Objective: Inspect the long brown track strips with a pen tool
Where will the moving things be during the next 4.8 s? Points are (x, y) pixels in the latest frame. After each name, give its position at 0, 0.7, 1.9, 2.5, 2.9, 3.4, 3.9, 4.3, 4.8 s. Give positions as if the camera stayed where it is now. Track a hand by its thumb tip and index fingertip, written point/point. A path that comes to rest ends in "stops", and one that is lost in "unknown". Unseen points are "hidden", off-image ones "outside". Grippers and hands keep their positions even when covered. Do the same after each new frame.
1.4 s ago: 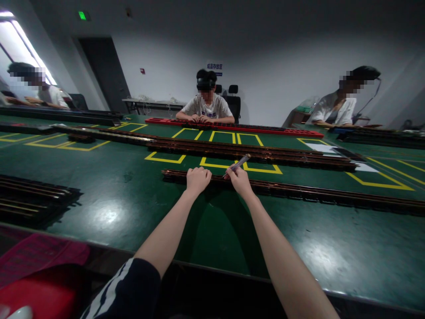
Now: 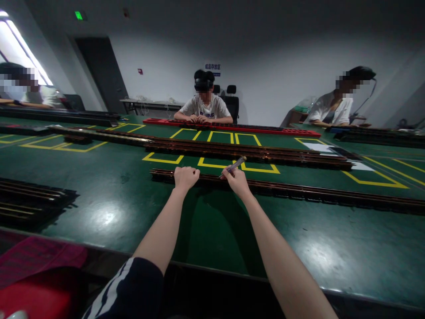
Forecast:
long brown track strip bundle: (305, 192) (304, 192) (299, 192) (297, 191) (296, 192) (296, 192) (294, 191) (289, 192) (288, 191)
gray pen tool: (234, 166) (240, 164) stops
left hand: (197, 169)/(195, 179) (211, 171)/(210, 180) (202, 168)/(201, 178) (209, 170)/(208, 176) (210, 171)/(208, 180) (210, 171)/(208, 181) (207, 170)/(205, 181) (202, 169)/(199, 181) (209, 170)/(207, 179)
right hand: (222, 169)/(221, 173) (228, 166)/(228, 174) (225, 168)/(224, 173) (229, 168)/(227, 173) (231, 165)/(230, 173) (230, 169)/(230, 174) (229, 167)/(229, 174) (230, 166)/(230, 171) (228, 169)/(228, 173)

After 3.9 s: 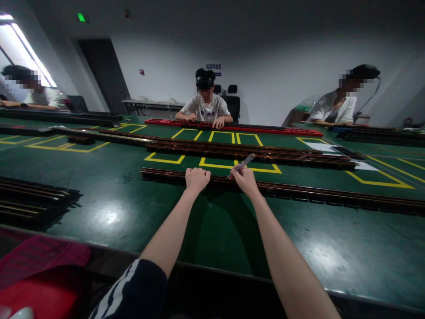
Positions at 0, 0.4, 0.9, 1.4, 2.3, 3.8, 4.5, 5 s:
long brown track strip bundle: (296, 191) (291, 192) (289, 191) (289, 191) (285, 192) (280, 191) (274, 190) (273, 190)

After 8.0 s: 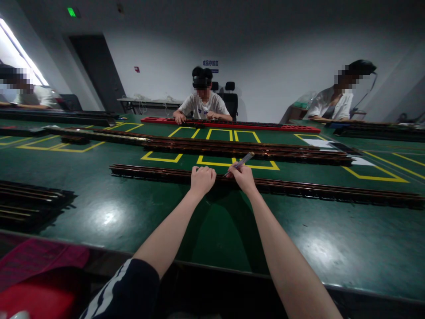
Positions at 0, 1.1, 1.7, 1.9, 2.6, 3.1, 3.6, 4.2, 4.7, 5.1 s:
long brown track strip bundle: (266, 186) (258, 185) (258, 185) (258, 185) (257, 185) (254, 185) (250, 184) stops
left hand: (214, 169)/(213, 177) (204, 167)/(204, 177) (205, 168)/(206, 177) (207, 168)/(206, 177) (210, 169)/(209, 178) (207, 169)/(206, 177) (204, 168)/(202, 179) (203, 168)/(202, 178) (210, 168)/(209, 176) (212, 169)/(211, 177)

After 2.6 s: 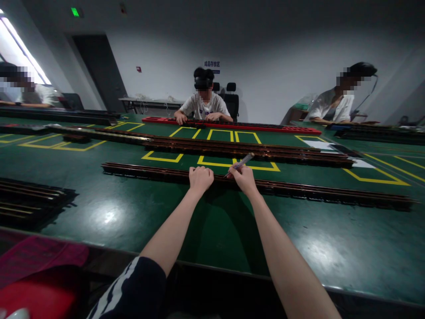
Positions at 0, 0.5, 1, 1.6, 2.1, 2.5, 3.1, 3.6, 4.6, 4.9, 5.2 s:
long brown track strip bundle: (258, 186) (254, 186) (250, 185) (250, 185) (248, 184) (248, 185) (241, 184) (238, 183) stops
left hand: (211, 169)/(209, 178) (207, 169)/(206, 178) (204, 168)/(203, 179) (204, 168)/(202, 178) (211, 169)/(210, 177) (213, 169)/(211, 178) (207, 168)/(207, 180) stops
right hand: (228, 167)/(228, 172) (228, 167)/(229, 171) (229, 168)/(229, 172) (233, 166)/(232, 172) (232, 166)/(232, 173) (230, 166)/(230, 172) (232, 166)/(231, 172) (232, 166)/(231, 171) (231, 169)/(230, 176) (237, 167)/(235, 174) (235, 166)/(234, 174)

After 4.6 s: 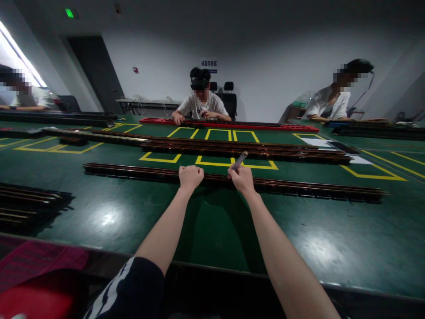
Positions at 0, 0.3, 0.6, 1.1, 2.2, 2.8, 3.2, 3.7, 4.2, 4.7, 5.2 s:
long brown track strip bundle: (234, 182) (235, 182) (236, 182) (233, 182) (228, 182) (223, 180) stops
gray pen tool: (238, 163) (245, 160) (244, 160) (243, 161) (244, 162) (241, 162) (242, 162) stops
left hand: (200, 167)/(200, 178) (201, 168)/(200, 179) (203, 168)/(202, 177) (216, 171)/(215, 180) (209, 169)/(208, 180) (204, 168)/(204, 179) (208, 169)/(207, 178) (216, 171)/(213, 179) stops

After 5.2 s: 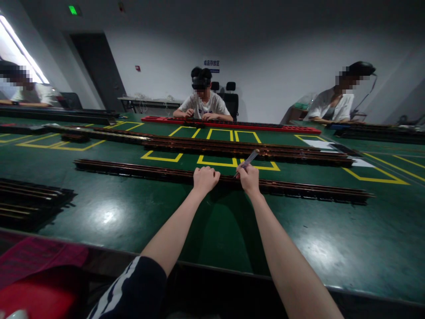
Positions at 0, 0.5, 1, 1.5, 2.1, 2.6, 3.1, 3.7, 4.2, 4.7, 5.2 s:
long brown track strip bundle: (223, 181) (215, 180) (212, 179) (211, 179) (211, 179) (205, 178) (205, 178) (204, 178) (204, 178) (201, 178) (195, 178)
left hand: (217, 170)/(214, 179) (208, 168)/(207, 179) (206, 168)/(206, 178) (218, 171)/(215, 179) (217, 170)/(214, 179) (210, 169)/(209, 179) (210, 169)/(209, 180) (210, 169)/(209, 179) (218, 169)/(217, 173) (219, 172)/(217, 179) (215, 169)/(213, 179)

